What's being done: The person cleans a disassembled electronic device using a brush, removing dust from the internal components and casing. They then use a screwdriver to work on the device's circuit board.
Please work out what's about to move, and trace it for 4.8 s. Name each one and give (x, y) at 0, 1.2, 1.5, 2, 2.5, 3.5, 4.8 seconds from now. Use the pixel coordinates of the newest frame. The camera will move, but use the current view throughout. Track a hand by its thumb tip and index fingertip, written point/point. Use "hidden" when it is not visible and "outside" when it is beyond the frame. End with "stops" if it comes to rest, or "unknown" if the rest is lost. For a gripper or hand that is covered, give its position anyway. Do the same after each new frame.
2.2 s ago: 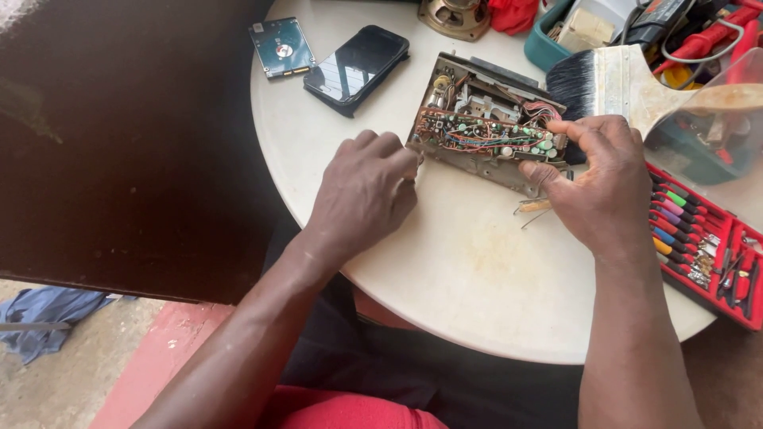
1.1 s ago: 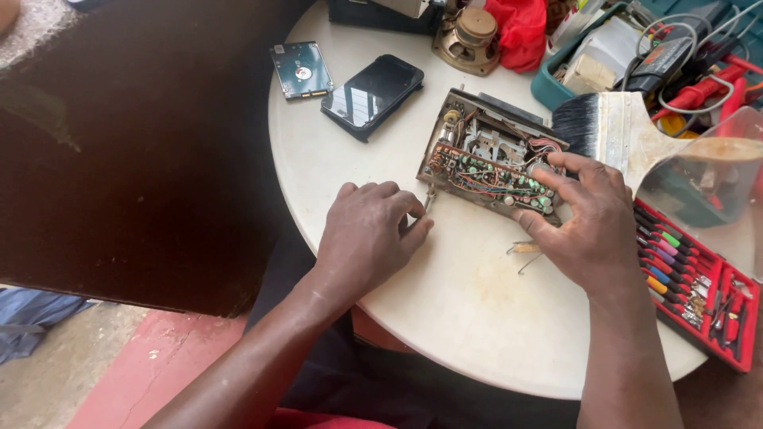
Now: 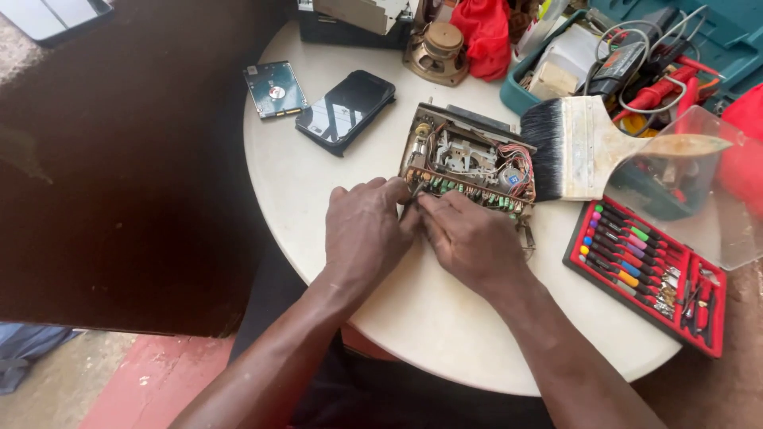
open metal car radio chassis with circuit board: (470, 161) (464, 167) (462, 164) (462, 164) (462, 164) (449, 162) (452, 164)
short dark cable with plug: (411, 199) (386, 235) (382, 236) (425, 227) (428, 228) (424, 266) (424, 266)
left hand: (418, 199)/(408, 201) (335, 246)/(344, 232) (349, 239)/(352, 239) (388, 239)/(389, 231) (396, 201)/(392, 200) (415, 220)/(400, 228) (402, 221)/(399, 222)
right hand: (420, 212)/(419, 203) (414, 215)/(406, 193) (397, 228)/(391, 219) (414, 238)/(419, 234) (423, 238)/(435, 230) (431, 222)/(428, 215) (429, 200)/(430, 177)

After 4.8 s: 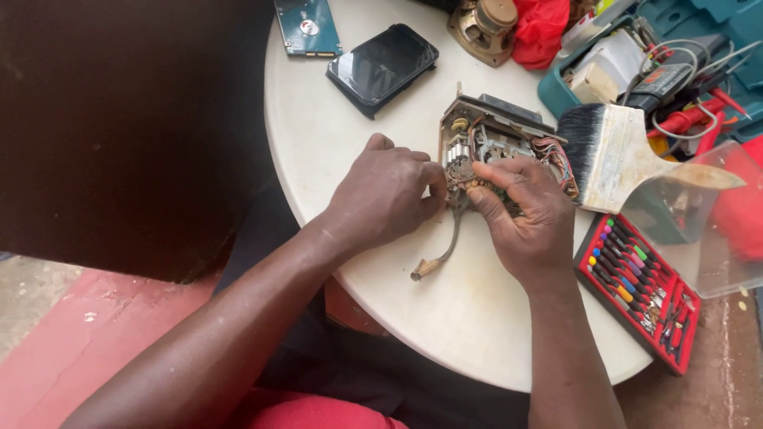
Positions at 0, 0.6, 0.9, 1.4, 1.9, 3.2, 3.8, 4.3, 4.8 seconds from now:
open metal car radio chassis with circuit board: (503, 155) (516, 167) (517, 164) (518, 160) (519, 164) (517, 170) (514, 172) (513, 177) (517, 178)
short dark cable with plug: (446, 253) (445, 257) (432, 250) (450, 254) (438, 252) (452, 218) (457, 232) (461, 238) (435, 277)
left hand: (434, 204)/(431, 204) (454, 203)/(442, 195) (464, 190)/(464, 181) (460, 207)/(463, 180) (466, 202)/(462, 178) (446, 216)/(441, 214) (457, 238)/(454, 229) (451, 236)/(453, 231) (460, 285)/(455, 275)
right hand: (472, 188)/(480, 164) (462, 213)/(473, 209) (470, 224)/(471, 222) (485, 228)/(483, 223) (482, 303)/(492, 304) (467, 233)/(460, 227) (470, 243)/(464, 243) (475, 251)/(464, 258) (476, 276)/(472, 263)

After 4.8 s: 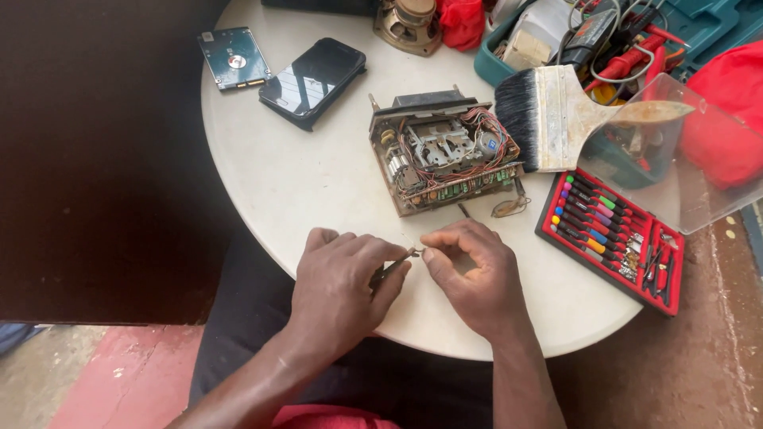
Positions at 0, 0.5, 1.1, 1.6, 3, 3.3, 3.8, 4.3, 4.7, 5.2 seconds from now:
open metal car radio chassis with circuit board: (445, 154) (448, 153) (420, 141) (417, 132) (422, 123) (424, 121) (425, 124) (421, 125) (421, 131) (421, 137)
short dark cable with plug: (393, 265) (427, 251) stops
left hand: (408, 266)/(402, 257) (413, 209)/(410, 187) (369, 136)/(370, 139) (364, 159)/(363, 108) (353, 148)/(350, 108) (357, 151)/(356, 103) (358, 142)/(358, 110) (353, 147)/(364, 119) (360, 167)/(378, 152) (336, 149)/(363, 132)
right hand: (427, 255)/(422, 243) (499, 224)/(482, 207) (487, 168)/(497, 139) (473, 188)/(479, 140) (487, 146)/(495, 111) (489, 142)/(496, 110) (493, 143)/(500, 114) (484, 170)/(487, 126) (511, 169)/(495, 145) (532, 153)/(521, 138)

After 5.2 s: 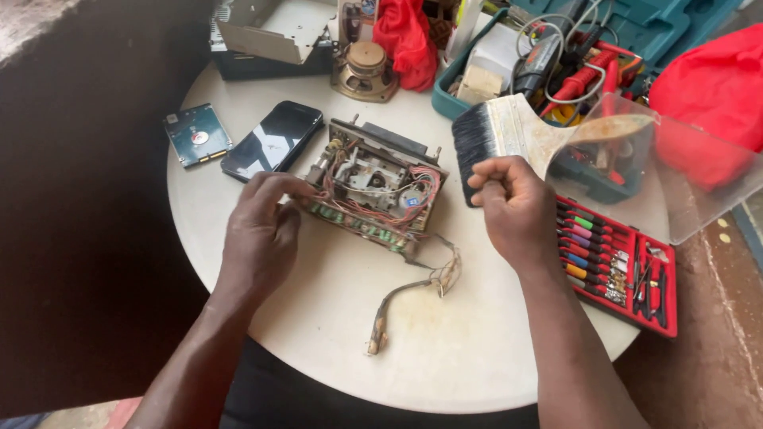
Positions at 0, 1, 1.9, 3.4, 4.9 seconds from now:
open metal car radio chassis with circuit board: (374, 188) (387, 183) (405, 183) (384, 183) (411, 177)
left hand: (291, 211)/(314, 192) (384, 229)/(387, 221) (398, 238)/(395, 223) (386, 225)/(386, 216) (399, 200)/(388, 142)
right hand: (490, 188)/(476, 175) (448, 199)/(439, 187) (514, 196)/(513, 189) (641, 252)/(630, 245) (443, 202)/(473, 155)

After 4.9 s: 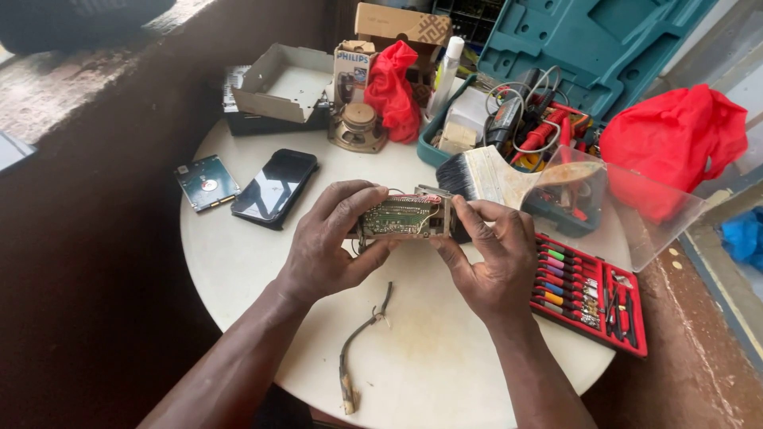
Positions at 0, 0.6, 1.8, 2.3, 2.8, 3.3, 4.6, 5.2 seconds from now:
right hand: (433, 238)/(456, 198) (434, 238)/(454, 201) (651, 277)/(633, 270) (620, 266)/(609, 271) (617, 283)/(598, 286) (628, 294)/(614, 294) (620, 315)/(593, 316) (589, 297)/(579, 296)

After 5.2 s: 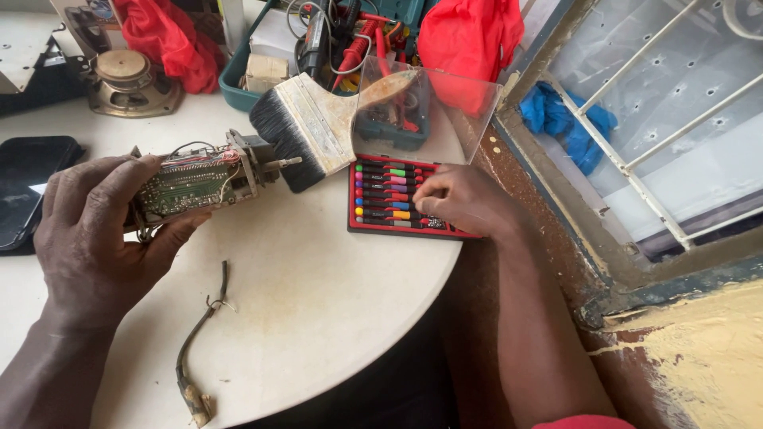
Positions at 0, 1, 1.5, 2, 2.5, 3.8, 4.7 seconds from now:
precision screwdriver with grey band: (399, 223) (399, 223) (399, 223) (399, 223) (399, 223) (390, 224) (409, 196)
right hand: (423, 204)/(417, 206) (406, 197)/(406, 204) (424, 205)/(420, 205) (422, 215)/(420, 223) (417, 209)/(425, 213) (392, 239)/(380, 219) (394, 192)/(386, 157)

